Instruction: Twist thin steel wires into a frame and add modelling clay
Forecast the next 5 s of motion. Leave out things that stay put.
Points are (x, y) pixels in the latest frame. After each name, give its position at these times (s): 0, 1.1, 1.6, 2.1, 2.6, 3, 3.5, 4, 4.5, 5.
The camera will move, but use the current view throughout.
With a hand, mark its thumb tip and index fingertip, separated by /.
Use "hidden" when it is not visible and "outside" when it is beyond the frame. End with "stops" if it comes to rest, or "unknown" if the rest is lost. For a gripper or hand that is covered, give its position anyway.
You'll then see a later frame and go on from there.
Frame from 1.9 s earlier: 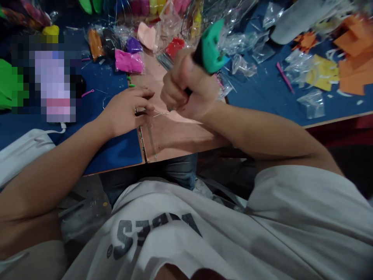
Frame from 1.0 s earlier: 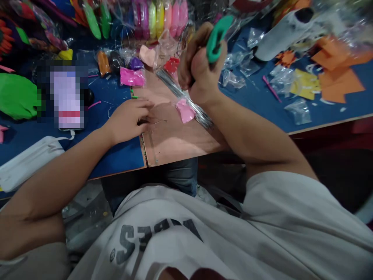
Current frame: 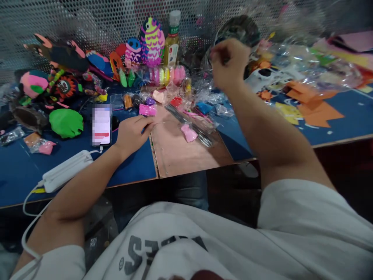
curved thin steel wire: hidden (150, 118) (156, 122) (159, 123) (158, 128) (161, 130) (159, 119) (159, 109) (156, 106) (162, 133)
left hand: (155, 124)/(155, 124) (125, 95)/(131, 106) (152, 113)/(150, 121) (149, 115)/(153, 121) (154, 121)/(157, 128) (168, 137)/(165, 133) (157, 121)/(157, 122) (143, 109)/(144, 114) (135, 104)/(135, 110) (153, 116)/(153, 119)
right hand: (216, 60)/(209, 57) (172, 112)/(175, 114) (159, 108)/(161, 119) (163, 111)/(173, 120) (164, 104)/(174, 116) (175, 94)/(183, 106) (181, 100)/(190, 106) (179, 94)/(188, 108) (175, 98)/(183, 112) (167, 103)/(170, 116)

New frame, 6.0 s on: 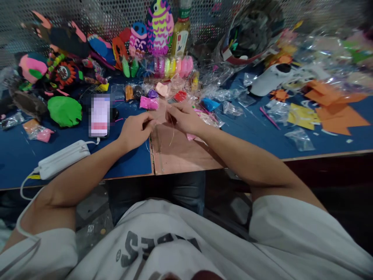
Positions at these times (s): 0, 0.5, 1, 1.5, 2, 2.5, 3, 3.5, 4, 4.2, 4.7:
curved thin steel wire: (159, 127) (149, 138) (147, 144) (146, 144) (146, 145) (143, 149) (142, 145) (139, 146) (140, 144) (140, 144) (142, 150)
straight thin steel wire: hidden hidden hidden hidden hidden hidden (154, 137) (142, 134) (149, 127) (152, 128) (152, 134)
left hand: (155, 122)/(155, 125) (152, 124)/(154, 126) (154, 125)/(155, 127) (153, 126)/(156, 126) (153, 127)/(154, 129) (154, 122)/(156, 117) (148, 136)/(153, 140) (150, 130)/(151, 132) (154, 131)/(152, 132) (156, 136)/(153, 134) (152, 145)/(150, 143)
right hand: (162, 105)/(170, 121) (208, 87)/(209, 90) (231, 115)/(232, 115) (235, 121)/(236, 123) (250, 129)/(254, 130) (231, 135)/(242, 140) (174, 137)/(175, 137) (160, 119)/(155, 120) (162, 120)/(160, 120) (162, 117)/(160, 116) (160, 119)/(157, 116)

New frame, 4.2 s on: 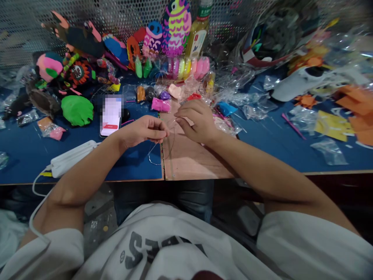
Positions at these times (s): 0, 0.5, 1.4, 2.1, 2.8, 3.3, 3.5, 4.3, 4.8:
curved thin steel wire: (153, 148) (152, 153) (152, 156) (144, 145) (155, 128) (154, 131) (153, 130) stops
straight thin steel wire: (165, 131) (163, 137) (160, 140) (164, 134) (173, 115) (178, 129) (178, 132) (186, 146) (183, 147)
left hand: (170, 140)/(166, 138) (163, 148)/(161, 146) (158, 150)/(148, 148) (159, 138)/(158, 139) (153, 101)/(150, 110) (154, 104)/(152, 111) (156, 104)/(153, 112) (155, 106)/(153, 108) (160, 102)/(153, 105)
right hand: (176, 120)/(174, 119) (173, 122)/(169, 119) (172, 130)/(166, 134) (171, 134)/(168, 137) (178, 117)/(180, 124) (174, 120)/(176, 118) (173, 125)/(174, 119) (172, 133)/(167, 127) (168, 134)/(168, 129)

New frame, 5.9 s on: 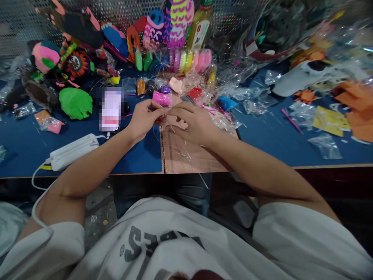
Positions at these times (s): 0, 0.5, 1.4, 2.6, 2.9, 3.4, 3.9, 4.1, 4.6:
straight thin steel wire: (188, 154) (176, 147) (183, 146) (186, 146) (187, 147) (184, 154) (186, 148) (191, 150) (182, 158)
left hand: (163, 112)/(161, 110) (167, 115)/(164, 114) (172, 116)/(165, 120) (173, 125)/(167, 129) (179, 131)/(168, 128) (182, 128)/(167, 128) (178, 124)/(168, 121) (178, 120)/(169, 121) (173, 110)/(167, 113)
right hand: (167, 127)/(164, 116) (166, 118)/(167, 120) (165, 122)/(172, 129) (168, 126)/(172, 130) (171, 124)/(171, 131) (168, 125)/(172, 133) (167, 121)/(173, 129) (165, 119)/(174, 127) (169, 117)/(178, 126)

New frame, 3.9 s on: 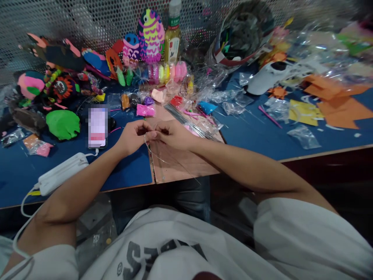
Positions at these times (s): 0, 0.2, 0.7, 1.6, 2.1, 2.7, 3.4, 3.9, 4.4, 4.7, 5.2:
curved thin steel wire: (147, 140) (148, 138) (148, 133) (145, 132) (143, 135) (145, 130) (144, 128) (149, 128) (149, 129) stops
straight thin steel wire: (173, 158) (177, 158) (169, 168) (170, 166) (155, 169) (164, 171) (155, 172) (164, 162) (163, 167) stops
left hand: (161, 136)/(152, 134) (160, 132)/(153, 133) (155, 123)/(151, 126) (159, 129)/(155, 127) (157, 130)/(156, 129) (157, 130)/(155, 126) (158, 134)/(156, 125) (159, 134)/(154, 128) (161, 135)/(155, 133) (163, 137)/(155, 133) (162, 137)/(156, 136)
right hand: (150, 134)/(158, 140) (149, 132)/(159, 138) (152, 130)/(163, 137) (156, 131)/(164, 135) (157, 133)/(167, 139) (160, 132)/(168, 138) (159, 128)/(166, 134) (154, 126)/(156, 126) (152, 126)/(153, 128) (153, 124)/(156, 128) (152, 130)/(156, 130)

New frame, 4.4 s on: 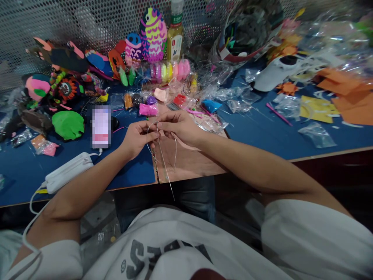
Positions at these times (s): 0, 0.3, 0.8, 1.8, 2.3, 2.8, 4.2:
straight thin steel wire: (166, 166) (166, 167) (167, 169) (162, 169) (163, 169) (156, 165) (161, 154)
left hand: (164, 135)/(157, 132) (165, 136)/(158, 133) (165, 136)/(158, 135) (165, 140)/(161, 138) (164, 138)/(159, 136) (151, 130)/(157, 131) (163, 128)/(156, 135)

